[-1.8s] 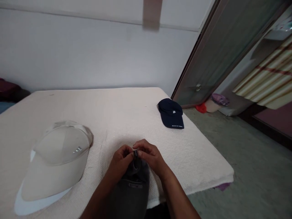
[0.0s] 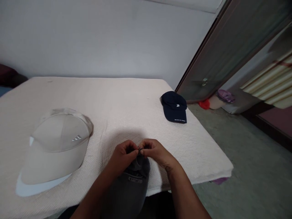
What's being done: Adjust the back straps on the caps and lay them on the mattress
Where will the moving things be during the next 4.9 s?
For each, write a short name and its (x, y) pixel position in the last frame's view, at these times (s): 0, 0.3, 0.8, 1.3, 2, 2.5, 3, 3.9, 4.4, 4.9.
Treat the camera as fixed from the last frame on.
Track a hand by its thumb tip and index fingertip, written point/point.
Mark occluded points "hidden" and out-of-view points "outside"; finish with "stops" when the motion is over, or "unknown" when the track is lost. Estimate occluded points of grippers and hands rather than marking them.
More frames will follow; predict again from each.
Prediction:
right hand: (141, 152)/(141, 151) (140, 151)/(140, 150) (140, 150)/(140, 149) (140, 150)/(140, 147) (139, 150)/(139, 146) (138, 155)/(137, 148) (137, 156)/(137, 149) (136, 152)/(136, 147) (139, 146)/(140, 144) (136, 153)/(136, 145)

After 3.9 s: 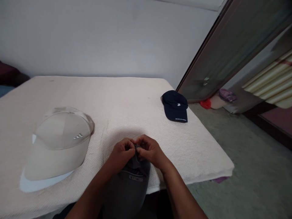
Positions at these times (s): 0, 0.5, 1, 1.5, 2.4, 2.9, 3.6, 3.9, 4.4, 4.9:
grey cap with Always lettering: (132, 176) (132, 176) (132, 177) (133, 177) (133, 183) (139, 187) (154, 175) (137, 152) (119, 141) (140, 112)
left hand: (136, 150)/(133, 152) (136, 149)/(133, 152) (136, 147)/(133, 146) (135, 146)/(133, 149) (134, 150)/(130, 149) (134, 147)/(133, 139) (147, 165)/(152, 163) (116, 133)/(120, 128) (103, 131)/(106, 124) (114, 135)/(114, 133)
right hand: (137, 150)/(136, 145) (140, 144)/(140, 142) (137, 151)/(137, 143) (137, 149)/(138, 142) (137, 148)/(135, 143) (150, 141)/(153, 147) (164, 128)/(162, 132) (161, 131)/(157, 134) unknown

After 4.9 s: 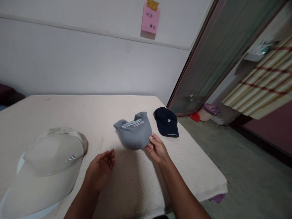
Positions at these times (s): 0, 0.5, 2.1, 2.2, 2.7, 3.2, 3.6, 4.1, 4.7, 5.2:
grey cap with Always lettering: (134, 130) (144, 125) stops
beige cap: (47, 169) (47, 169) (59, 165) (59, 164) (85, 154) (128, 176) (120, 191) (119, 200) (131, 209) (133, 211)
left hand: (109, 155)/(108, 153) (111, 158)/(111, 156) (25, 172)/(14, 170) (32, 170)/(17, 168) (62, 175)/(70, 157) (102, 197)/(108, 177) (96, 179)/(98, 164) (99, 166)/(103, 166) (124, 171)/(128, 168) (128, 169)/(131, 171)
right hand: (149, 138)/(151, 137) (155, 131)/(159, 134) (147, 149)/(147, 147) (147, 148)/(147, 147) (147, 148)/(147, 147) (148, 153)/(145, 152) (142, 170)/(139, 167) (136, 173)/(134, 173) (145, 167)/(142, 165) (150, 158)/(146, 166)

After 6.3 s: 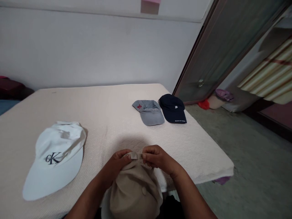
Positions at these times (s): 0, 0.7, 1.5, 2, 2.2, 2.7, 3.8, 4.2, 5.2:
beige cap: (135, 190) (134, 192) (134, 186) (136, 189) (136, 189) (136, 192) (136, 194) (136, 193) (135, 181)
left hand: (134, 155)/(135, 158) (133, 155)/(134, 158) (127, 149)/(132, 153) (132, 155)/(134, 155) (133, 157)/(133, 157) (135, 159)/(134, 161) (136, 165)/(135, 163) (136, 164)/(134, 164) (118, 143)/(124, 149)
right hand: (141, 155)/(145, 163) (138, 155)/(142, 162) (144, 148)/(143, 156) (142, 151)/(144, 156) (142, 153)/(143, 157) (139, 156)/(141, 161) (139, 156)/(142, 162) (139, 155)/(139, 153) (140, 152)/(137, 153)

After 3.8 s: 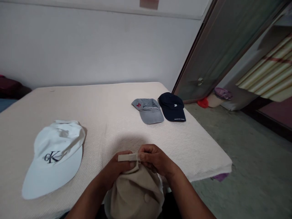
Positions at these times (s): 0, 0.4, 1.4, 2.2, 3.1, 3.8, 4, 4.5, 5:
beige cap: (136, 192) (136, 191) (134, 179) (129, 156) (117, 107) (123, 109) stops
white CK cap: (54, 157) (54, 157) (54, 157) (54, 157) (54, 157) (54, 157) (54, 157) (83, 156) (112, 156)
left hand: (135, 163)/(135, 161) (136, 162)/(134, 162) (118, 142)/(123, 148) (107, 136)/(113, 137) (108, 147)/(110, 145) (96, 147)/(100, 151) (85, 152)/(90, 156) (73, 164)/(77, 167) (58, 152)/(64, 153)
right hand: (139, 154)/(142, 160) (139, 153)/(138, 151) (140, 150)/(136, 151) (150, 138)/(145, 140) (129, 116)/(133, 119) (108, 136)/(111, 136) unknown

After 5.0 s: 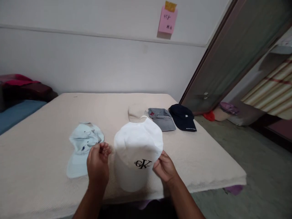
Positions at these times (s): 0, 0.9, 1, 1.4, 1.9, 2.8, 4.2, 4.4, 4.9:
white CK cap: (137, 155) (163, 190) (165, 192) (169, 193) (168, 197) (167, 201) (167, 206) stops
left hand: (104, 145)/(108, 146) (160, 170)/(162, 169) (163, 166)/(165, 168) (161, 159)/(163, 161) (166, 160)/(169, 163) (170, 165)/(170, 170) (172, 169)/(172, 177) stops
right hand: (156, 153)/(154, 146) (185, 161)/(180, 160) (184, 159)/(181, 161) (192, 158)/(192, 160) (183, 163)/(184, 165) (179, 167)/(177, 169) (176, 169)/(175, 173) stops

